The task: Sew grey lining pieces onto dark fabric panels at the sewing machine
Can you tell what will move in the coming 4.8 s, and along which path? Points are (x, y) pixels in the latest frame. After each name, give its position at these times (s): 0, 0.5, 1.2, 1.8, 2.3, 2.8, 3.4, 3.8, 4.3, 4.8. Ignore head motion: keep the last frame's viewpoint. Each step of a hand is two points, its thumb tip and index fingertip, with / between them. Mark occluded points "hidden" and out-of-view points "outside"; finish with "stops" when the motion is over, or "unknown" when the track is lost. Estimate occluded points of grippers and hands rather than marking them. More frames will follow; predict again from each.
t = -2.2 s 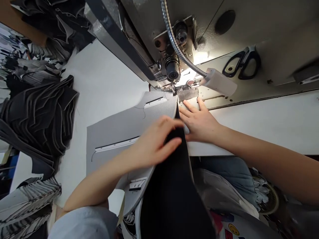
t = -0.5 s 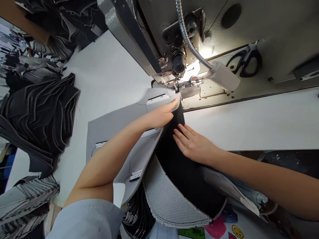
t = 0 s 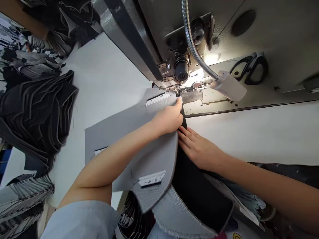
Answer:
large dark fabric panel with grey backing: (130, 127) (131, 126) (133, 122) (132, 120) (130, 114) (129, 111) (127, 109) (127, 108) (128, 103) (127, 99)
curved black and grey mesh fabric piece: (192, 189) (185, 182) (177, 168) (181, 160) (179, 146) (178, 136) (177, 127) (178, 120) (176, 117) (175, 113)
left hand: (177, 116)/(178, 98) (175, 117)/(178, 100) (172, 128)/(177, 109) (174, 123)/(179, 106) (175, 123)/(177, 104) (173, 112)/(178, 99) (170, 114)/(177, 105) (172, 106)/(179, 99) (165, 113)/(175, 104) (159, 114)/(172, 100)
right hand: (185, 149)/(177, 138) (180, 164)/(171, 158) (191, 175)/(170, 164) (202, 170)/(178, 162) (195, 153)/(177, 150) (190, 152)/(178, 147) (188, 141)/(178, 139) (181, 142)/(175, 131) (176, 138)/(169, 130) (173, 140)/(168, 128)

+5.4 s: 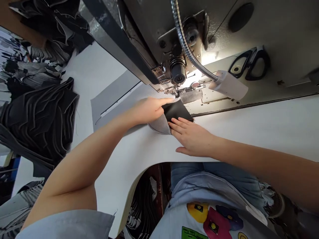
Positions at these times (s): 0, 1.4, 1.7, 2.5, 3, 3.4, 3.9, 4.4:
large dark fabric panel with grey backing: (126, 101) (119, 106) (118, 101) (127, 104) (128, 103) (128, 105) (126, 106) (128, 104)
curved black and grey mesh fabric piece: (172, 116) (180, 109) (179, 110) (176, 113) (174, 113) (180, 109) (173, 110) (175, 112)
left hand: (158, 108)/(172, 100) (166, 115)/(174, 109) (163, 114)/(172, 104) (170, 111)/(177, 101) (165, 113)/(174, 105) (171, 110)/(176, 102) (164, 111)/(173, 105) (165, 111)/(174, 107)
right hand: (174, 150)/(168, 129) (169, 151)/(166, 123) (168, 152)/(166, 124) (153, 146)/(155, 124) (150, 141)/(155, 125) (155, 143)/(160, 126) (148, 142)/(154, 123) (149, 141)/(154, 125)

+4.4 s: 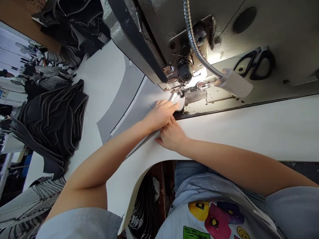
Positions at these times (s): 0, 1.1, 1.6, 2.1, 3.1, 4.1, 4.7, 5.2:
large dark fabric panel with grey backing: (135, 103) (131, 99) (133, 102) (133, 109) stops
left hand: (170, 110)/(178, 106) (167, 110)/(176, 106) (169, 110)/(177, 107) (175, 109)/(179, 106) (177, 99)/(177, 103) stops
right hand: (154, 139)/(158, 124) (175, 125)/(171, 118) (156, 137)/(161, 124) (167, 140)/(168, 125) (161, 131)/(164, 116) (162, 128)/(165, 116) stops

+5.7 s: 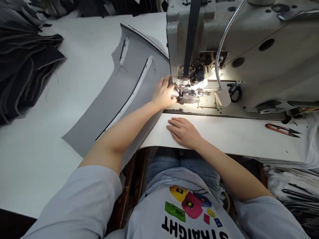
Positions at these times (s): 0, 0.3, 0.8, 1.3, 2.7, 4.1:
large dark fabric panel with grey backing: (131, 96) (106, 101) (83, 135) (75, 164) (79, 170) (127, 136)
curved black and grey mesh fabric piece: hidden (138, 51) (108, 132) (54, 107) (45, 99) (125, 71)
small grey mesh lining piece: hidden hidden outside outside outside (161, 107)
left hand: (174, 97)/(177, 90) (148, 91)/(152, 81) (74, 123)/(86, 113) (54, 121)/(47, 121) outside (156, 102)/(161, 91)
right hand: (172, 132)/(167, 128) (173, 131)/(167, 128) (172, 135)/(167, 130) (138, 133)/(128, 134) (110, 123)/(109, 115) (167, 113)/(172, 120)

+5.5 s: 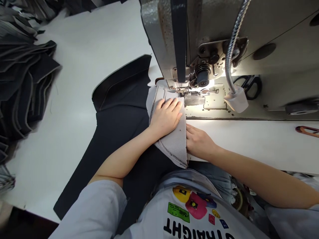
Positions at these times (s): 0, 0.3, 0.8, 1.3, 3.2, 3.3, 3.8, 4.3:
large dark fabric panel with grey backing: (120, 136) (120, 136) (120, 135) (113, 145) (169, 126) (169, 126) (169, 126) (130, 133)
small grey mesh lining piece: (169, 126) (170, 125) (171, 123) (170, 126) (174, 121) (173, 119) (167, 119) (167, 120)
narrow white plastic strip: hidden hidden hidden hidden outside outside (169, 132) (178, 125)
left hand: (180, 113)/(182, 102) (181, 112)/(182, 101) (181, 110)/(182, 100) (180, 113)/(182, 103) (177, 111)/(196, 100) (179, 111)/(194, 101) (179, 118)/(184, 116) (177, 112)/(182, 103)
right hand: (182, 138)/(175, 137) (183, 136)/(176, 135) (185, 137)/(173, 134) (183, 140)/(179, 138) outside outside/(307, 189) (188, 114)/(185, 112) (181, 136)/(174, 132)

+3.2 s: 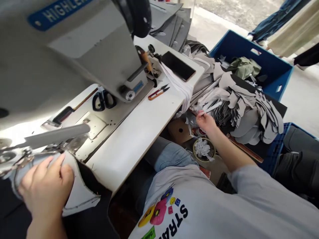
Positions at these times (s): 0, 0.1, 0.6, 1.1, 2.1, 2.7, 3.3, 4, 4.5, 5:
large dark fabric panel with grey backing: (12, 216) (12, 216) (12, 216) outside outside outside outside outside outside outside
small grey mesh lining piece: (67, 183) (67, 181) (56, 190) (62, 188) (52, 186) (41, 184) (32, 182) (27, 180) (3, 171) outside
narrow white plastic strip: (210, 109) (198, 113) (75, 194) (86, 175) (81, 170) (75, 166) (66, 167) (65, 165) (60, 157) (59, 159)
left hand: (69, 168)/(63, 149) (69, 167)/(67, 150) (63, 178)/(78, 165) (68, 170)/(69, 156) (77, 162)/(68, 153) (81, 175)/(76, 162) (76, 175)/(81, 165) (80, 180)/(84, 167) (68, 166)/(74, 158) (54, 170)/(63, 163)
right hand: (201, 106)/(195, 109) (190, 117)/(183, 121) (73, 165)/(72, 164) (86, 186)/(81, 188) (86, 186)/(71, 189) (88, 188)/(90, 186) (82, 182)/(94, 180) (89, 178)/(87, 178) (83, 168)/(75, 164) (80, 161)/(76, 157)

